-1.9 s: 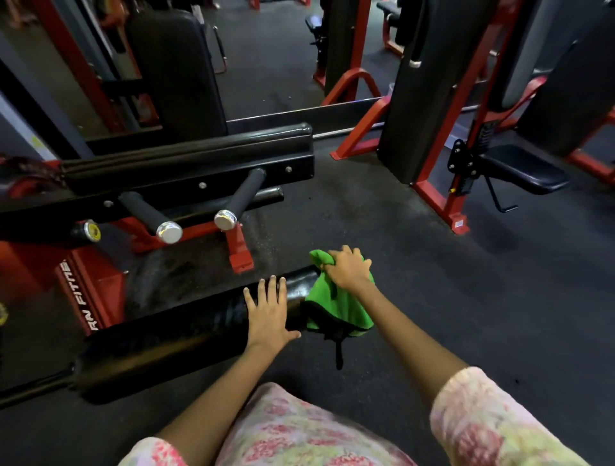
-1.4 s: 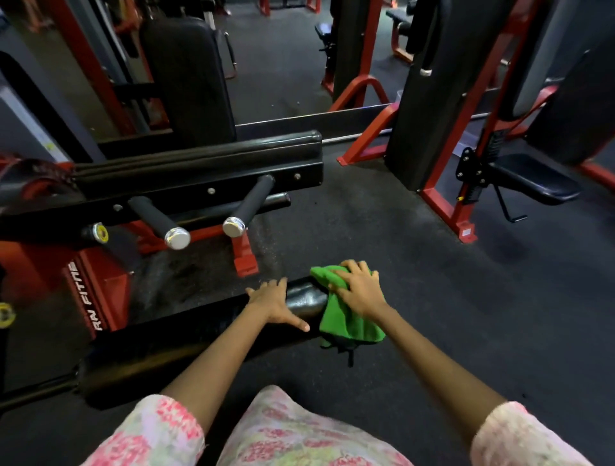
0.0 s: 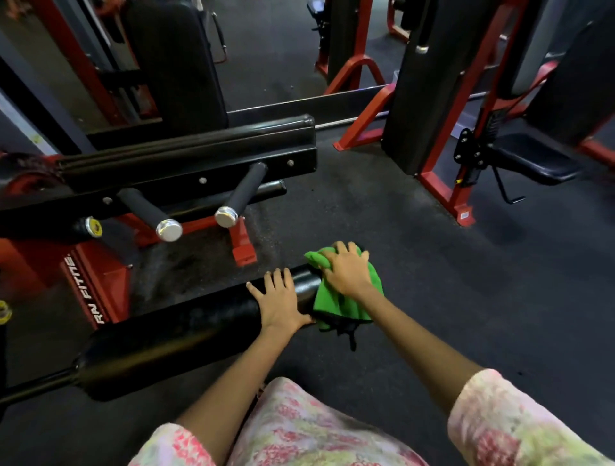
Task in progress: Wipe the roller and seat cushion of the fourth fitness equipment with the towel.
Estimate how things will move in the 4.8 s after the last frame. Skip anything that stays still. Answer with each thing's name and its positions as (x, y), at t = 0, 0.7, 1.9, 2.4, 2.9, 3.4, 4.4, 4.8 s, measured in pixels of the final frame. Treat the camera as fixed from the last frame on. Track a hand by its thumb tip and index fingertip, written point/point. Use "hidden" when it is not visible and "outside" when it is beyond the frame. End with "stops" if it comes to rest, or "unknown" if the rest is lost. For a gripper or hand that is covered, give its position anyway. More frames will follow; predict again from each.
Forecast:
green towel: (343, 290) (345, 295) (341, 294) (335, 294) (285, 312) (245, 329) (106, 383) (144, 368)
black cylindrical roller pad: (219, 329) (222, 329) (228, 325) (229, 325) (219, 325) (216, 323) (192, 336) (199, 334)
left hand: (315, 318)/(284, 268) (307, 314)/(273, 262) (298, 332)/(279, 273) (266, 333)/(249, 278) (219, 350)/(198, 289) (174, 368)/(161, 303) (54, 324)/(88, 316) (49, 324)/(91, 316)
right hand: (326, 270)/(322, 252) (339, 296)/(319, 272) (321, 284)/(322, 269) (308, 276)/(317, 256) (255, 294)/(267, 272) (227, 309)/(235, 285) (76, 389)/(84, 347) (113, 356)/(126, 321)

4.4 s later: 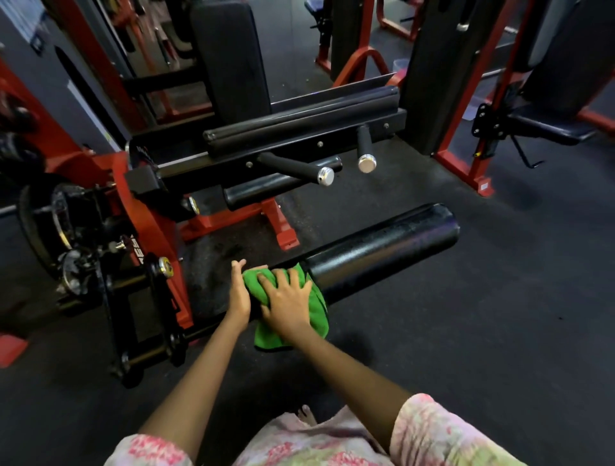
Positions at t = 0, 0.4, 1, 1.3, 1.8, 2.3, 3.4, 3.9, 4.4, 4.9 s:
green towel: (285, 307) (313, 293) (357, 272) (359, 277) (389, 261) (405, 245) (292, 306) (369, 263) (343, 279) (362, 271)
black cylindrical roller pad: (348, 264) (354, 262) (350, 266) (341, 275) (330, 285) (336, 286) (351, 276) stops
left hand: (236, 263)/(250, 261) (232, 263)/(249, 262) (268, 259)/(271, 266) (285, 266)/(276, 274) (272, 251)/(274, 266) (270, 245)/(281, 270) (242, 259)/(262, 260) (255, 250)/(256, 270) (247, 244)/(258, 260) (263, 253)/(254, 262)
right hand: (264, 313)/(261, 281) (286, 286)/(288, 259) (326, 261)/(333, 240) (343, 285)/(337, 254) (374, 262)/(370, 234) (385, 227)/(387, 213) (272, 325)/(267, 281) (350, 245)/(356, 230) (321, 279)/(322, 251) (344, 270)/(344, 242)

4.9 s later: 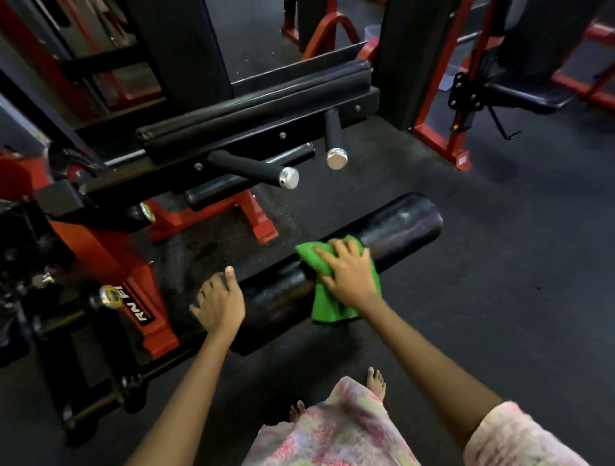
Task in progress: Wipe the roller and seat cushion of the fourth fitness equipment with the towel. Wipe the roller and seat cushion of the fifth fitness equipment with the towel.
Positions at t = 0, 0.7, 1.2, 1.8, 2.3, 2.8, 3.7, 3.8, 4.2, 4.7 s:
green towel: (339, 281) (381, 256) (370, 263) (387, 252) (362, 279) (385, 263) (554, 162) (555, 150) (518, 98) (433, 63)
black cylindrical roller pad: (332, 270) (324, 271) (325, 268) (325, 270) (315, 268) (311, 276) stops
left hand: (226, 270)/(217, 278) (220, 256)/(217, 273) (278, 270)/(249, 258) (271, 253)/(250, 256) (299, 254)/(295, 252) (383, 220)/(392, 219) (535, 122)/(545, 129) (535, 116)/(546, 119) (511, 57)/(520, 55) (416, 56)/(408, 43)
right hand: (320, 280)/(317, 248) (361, 231)/(368, 214) (352, 249)/(355, 225) (373, 241)/(374, 217) (347, 261)/(348, 234) (397, 239)/(421, 192) (570, 129)/(577, 137) (572, 122)/(580, 131) (535, 71)/(538, 74) (443, 46)/(443, 36)

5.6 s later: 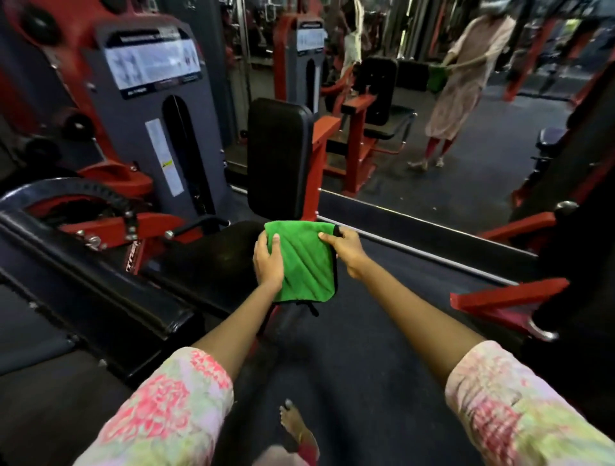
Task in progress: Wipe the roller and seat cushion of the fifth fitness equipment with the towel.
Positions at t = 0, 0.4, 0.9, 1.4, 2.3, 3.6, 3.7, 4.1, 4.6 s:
green towel: (302, 261) (283, 211) (224, 207) (197, 237) (185, 284) (155, 269) (154, 266) (135, 261) (118, 252)
left hand: (274, 236)/(270, 231) (257, 197)/(252, 194) (198, 203)/(186, 206) (201, 239)/(170, 253) (182, 285)/(152, 308) (123, 292)/(95, 322) (128, 285)/(96, 318) (147, 265)/(96, 303) (102, 253)/(54, 269)
right hand: (320, 239)/(320, 235) (295, 191)/(294, 190) (229, 189)/(226, 189) (188, 220)/(180, 223) (146, 265)/(135, 264) (130, 274)/(100, 283) (136, 279)/(107, 289) (106, 266)/(79, 269) (89, 254)/(63, 253)

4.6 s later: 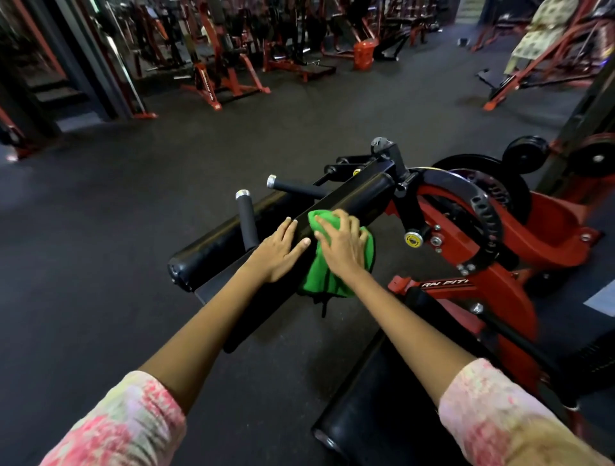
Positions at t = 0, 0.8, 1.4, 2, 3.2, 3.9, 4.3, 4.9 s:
green towel: (336, 255) (364, 230) (384, 210) (344, 252) (243, 344) (215, 366) (235, 351) (258, 331)
left hand: (307, 241)/(293, 219) (348, 250)/(330, 213) (347, 248)/(331, 211) (334, 263)/(317, 225) (234, 280)/(252, 271) (247, 292)/(261, 272) (252, 297)/(261, 271) (291, 254)/(289, 253)
right hand: (320, 234)/(319, 219) (351, 206)/(351, 196) (378, 187)/(378, 175) (335, 228)/(333, 213) (233, 322)/(245, 296) (246, 335)/(261, 313) (265, 321)/(272, 307) (280, 301)/(287, 297)

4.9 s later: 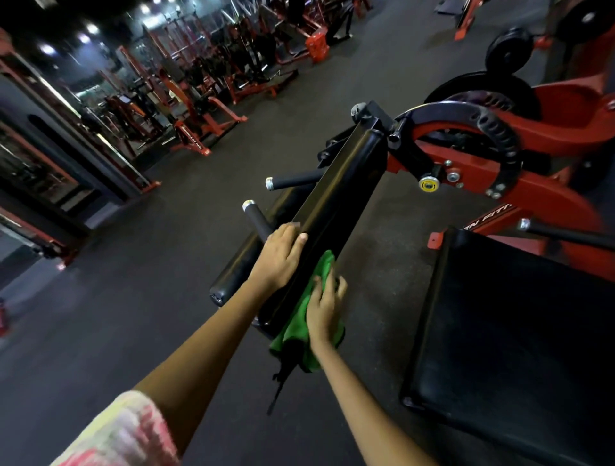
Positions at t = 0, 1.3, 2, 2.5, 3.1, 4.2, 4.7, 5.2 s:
green towel: (307, 317) (322, 293) (340, 256) (342, 252) (359, 224) (365, 210) (377, 186) (378, 187)
left hand: (306, 231)/(307, 234) (314, 210)/(318, 206) (317, 186)/(327, 205) (334, 176)/(338, 173) (335, 157)/(343, 175) (361, 161)/(362, 147) stops
right hand: (316, 281)/(323, 278) (323, 266)/(328, 250) (337, 230)/(344, 217) (338, 229)/(345, 215) (362, 194)/(369, 188) (369, 186)/(373, 174) (378, 160)/(383, 150) (382, 161)/(389, 152)

